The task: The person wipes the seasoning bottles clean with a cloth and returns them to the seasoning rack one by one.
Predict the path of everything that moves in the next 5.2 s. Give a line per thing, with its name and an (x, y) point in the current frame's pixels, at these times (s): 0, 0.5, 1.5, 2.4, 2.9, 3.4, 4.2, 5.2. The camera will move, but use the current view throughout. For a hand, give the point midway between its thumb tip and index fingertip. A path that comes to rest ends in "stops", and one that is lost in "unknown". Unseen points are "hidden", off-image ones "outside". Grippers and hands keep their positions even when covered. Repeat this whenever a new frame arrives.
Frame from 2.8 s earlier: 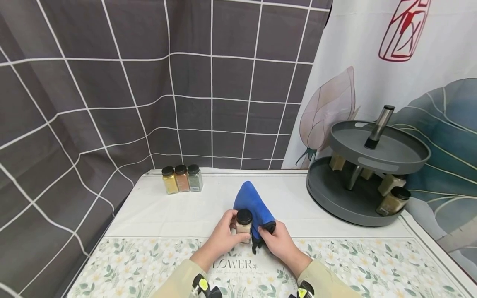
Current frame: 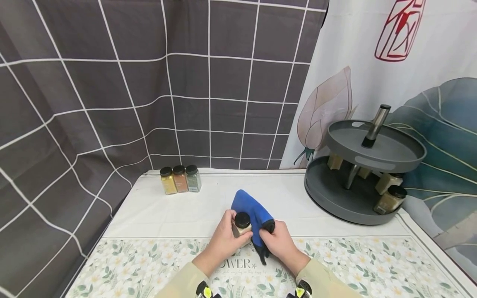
beige spice jar with black lid: (242, 225) (238, 223) (238, 237) (244, 217) (248, 223) (279, 201) (363, 198) (368, 204)
blue cloth with black edging: hidden (252, 214) (247, 210) (257, 218) (262, 223) stops
left hand: (249, 226) (246, 224) (253, 217) (251, 221) (252, 228) (250, 217) (234, 211) (230, 210)

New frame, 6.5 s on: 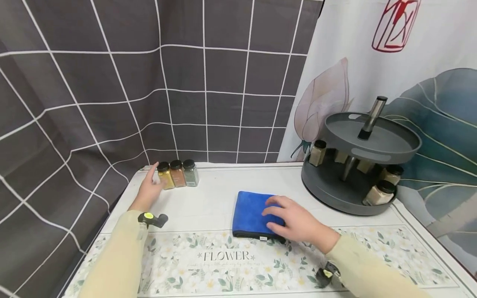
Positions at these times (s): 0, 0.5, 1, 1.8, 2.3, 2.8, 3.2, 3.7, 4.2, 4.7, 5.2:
blue cloth with black edging: (258, 215) (259, 214) (263, 202) (259, 205) (263, 203) (261, 206) (259, 205) (259, 205) (262, 203) (261, 205) (257, 204)
yellow spice jar with black lid: (165, 175) (165, 180) (209, 201) (250, 217) (250, 217) (250, 216) (249, 217) (250, 218) (249, 217) stops
left hand: (162, 171) (162, 177) (208, 193) (256, 219) (254, 218) (254, 219) (254, 218) (254, 221) stops
right hand: (269, 221) (256, 227) (273, 205) (262, 212) (267, 213) (267, 218) (263, 221) (264, 216) (264, 215) (263, 219) (264, 222)

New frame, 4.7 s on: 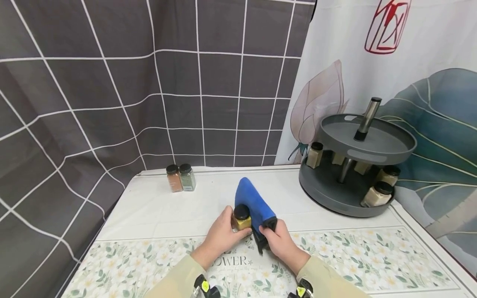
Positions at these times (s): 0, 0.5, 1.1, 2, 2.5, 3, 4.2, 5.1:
blue cloth with black edging: (256, 207) (253, 207) (254, 207) (259, 206) (259, 208) (261, 208) (261, 209) (261, 216)
left hand: (247, 225) (248, 224) (243, 220) (245, 220) (246, 221) (246, 222) (246, 220) (242, 214)

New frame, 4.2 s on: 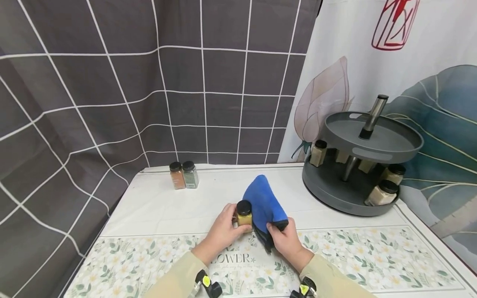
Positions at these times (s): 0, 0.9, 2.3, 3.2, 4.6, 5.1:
blue cloth with black edging: (265, 207) (264, 215) (282, 182) (260, 224) stops
yellow spice jar with black lid: (244, 214) (240, 214) (250, 218) (255, 221) (354, 198) (374, 198)
left hand: (249, 218) (246, 212) (258, 225) (258, 226) (203, 192) (198, 188)
right hand: (267, 221) (268, 222) (278, 195) (270, 211) (355, 187) (378, 187)

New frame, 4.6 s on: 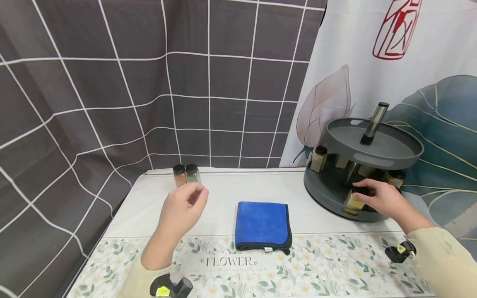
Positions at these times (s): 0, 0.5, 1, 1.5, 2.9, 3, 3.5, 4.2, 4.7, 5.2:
blue cloth with black edging: (263, 225) (263, 225) (263, 225) (263, 224) (264, 208) (266, 205) (263, 205) (268, 204) (264, 202) (261, 204)
yellow spice jar with black lid: (356, 202) (376, 203) (378, 202) stops
reddish-brown spice jar with black lid: (180, 175) (180, 175) (180, 175) (181, 178) (249, 219) stops
left hand: (208, 194) (203, 190) (171, 171) (178, 175) (251, 213) (253, 216) stops
right hand: (357, 191) (379, 192) (362, 191) (259, 239) (267, 211) (270, 211) (268, 214) (270, 211) (268, 215) (267, 217)

